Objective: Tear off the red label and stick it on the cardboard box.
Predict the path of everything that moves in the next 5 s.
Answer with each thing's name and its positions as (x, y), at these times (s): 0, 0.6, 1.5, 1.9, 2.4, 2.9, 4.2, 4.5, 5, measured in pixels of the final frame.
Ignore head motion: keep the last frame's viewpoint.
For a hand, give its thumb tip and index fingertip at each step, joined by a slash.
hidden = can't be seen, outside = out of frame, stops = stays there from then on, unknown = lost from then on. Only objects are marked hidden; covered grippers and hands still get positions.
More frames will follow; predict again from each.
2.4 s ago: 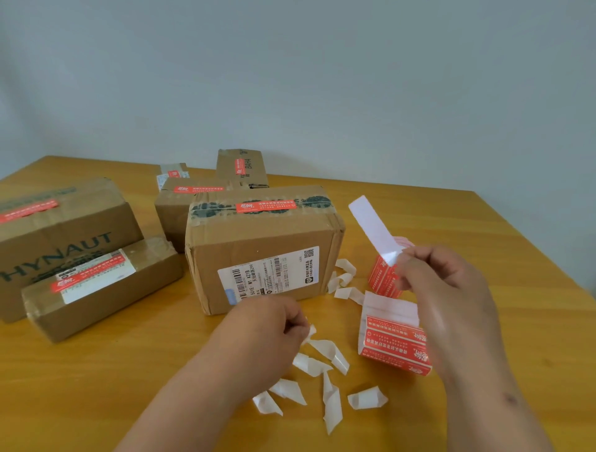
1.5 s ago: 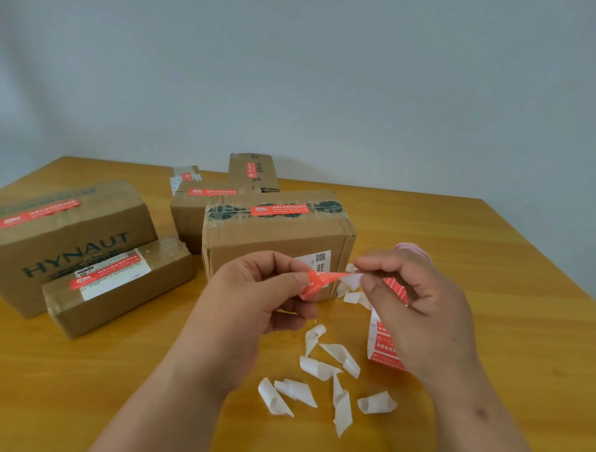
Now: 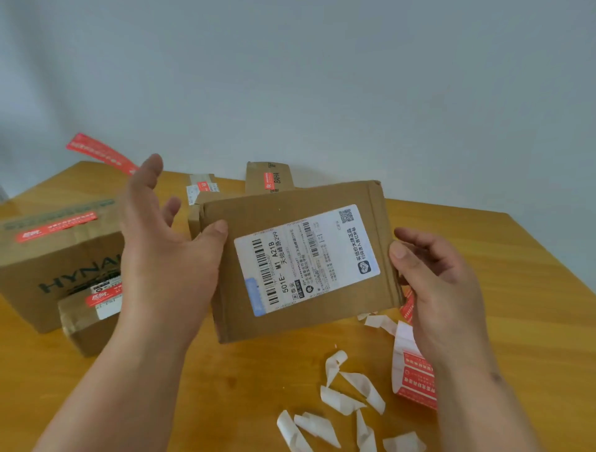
red label sticker: (102, 153) (130, 190) (215, 163) (330, 234) (313, 247) (306, 219) (299, 245) stops
cardboard box with dark green patterned tape: (300, 261) (300, 280) stops
left hand: (218, 215)/(156, 149) (205, 208)/(163, 173) (254, 229)/(241, 173) (308, 243)/(301, 192) (300, 246)/(297, 246) (290, 216)/(287, 223) (273, 229)/(275, 215) (274, 231)/(276, 220) (261, 229)/(272, 216)
right hand: (391, 245)/(392, 229) (386, 292)/(373, 237) (367, 229)/(361, 234) (384, 194)/(350, 220) (334, 239)/(325, 234) (334, 215)/(331, 219) (319, 225)/(317, 218) (319, 227)/(317, 224) (338, 228)/(330, 212)

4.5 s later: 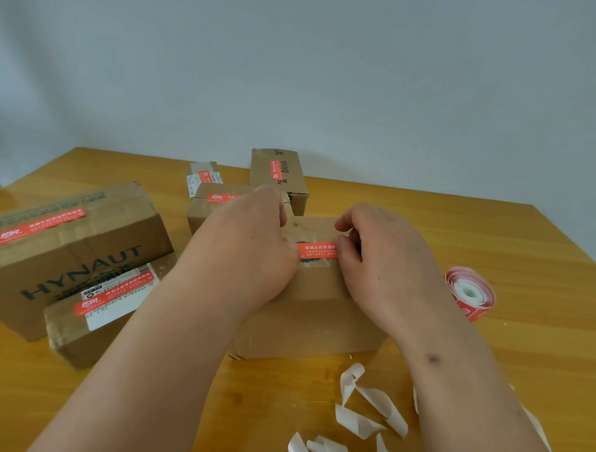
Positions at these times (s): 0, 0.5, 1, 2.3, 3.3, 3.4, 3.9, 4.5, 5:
red label sticker: (315, 250) (318, 250) (315, 253) (316, 245) (351, 189) (351, 181) (348, 162) stops
cardboard box with dark green patterned tape: (305, 289) (305, 289) (305, 289) (314, 290) (338, 216) (337, 211) (339, 192) (340, 204) (340, 204)
long flat cardboard box with white shipping label: (101, 312) (101, 312) (101, 312) (101, 312) (101, 312) (101, 312) (101, 312) (136, 272) (163, 256)
large HYNAUT cardboard box: (74, 250) (74, 250) (74, 250) (74, 250) (74, 250) (74, 250) (74, 250) (75, 234) (65, 222)
medium plain cardboard box with red label: (210, 203) (210, 203) (210, 203) (210, 203) (210, 203) (210, 203) (210, 203) (240, 214) (252, 210)
tiny cardboard box with white and red labels: (204, 176) (204, 176) (204, 176) (204, 176) (204, 176) (204, 176) (204, 176) (188, 179) (193, 177)
left hand: (285, 233)/(288, 221) (270, 232)/(283, 216) (294, 233)/(288, 205) (241, 217)/(253, 205) (348, 289)/(352, 251) (354, 283)/(359, 243) (272, 247)/(262, 213) (187, 292)/(185, 239) (225, 266)/(221, 229)
right hand: (337, 229)/(334, 224) (359, 230)/(349, 211) (335, 240)/(340, 212) (404, 242)/(393, 235) (338, 246)/(365, 202) (341, 238)/(368, 193) (317, 221)/(324, 189) (208, 280)/(210, 255) (254, 272)/(256, 255)

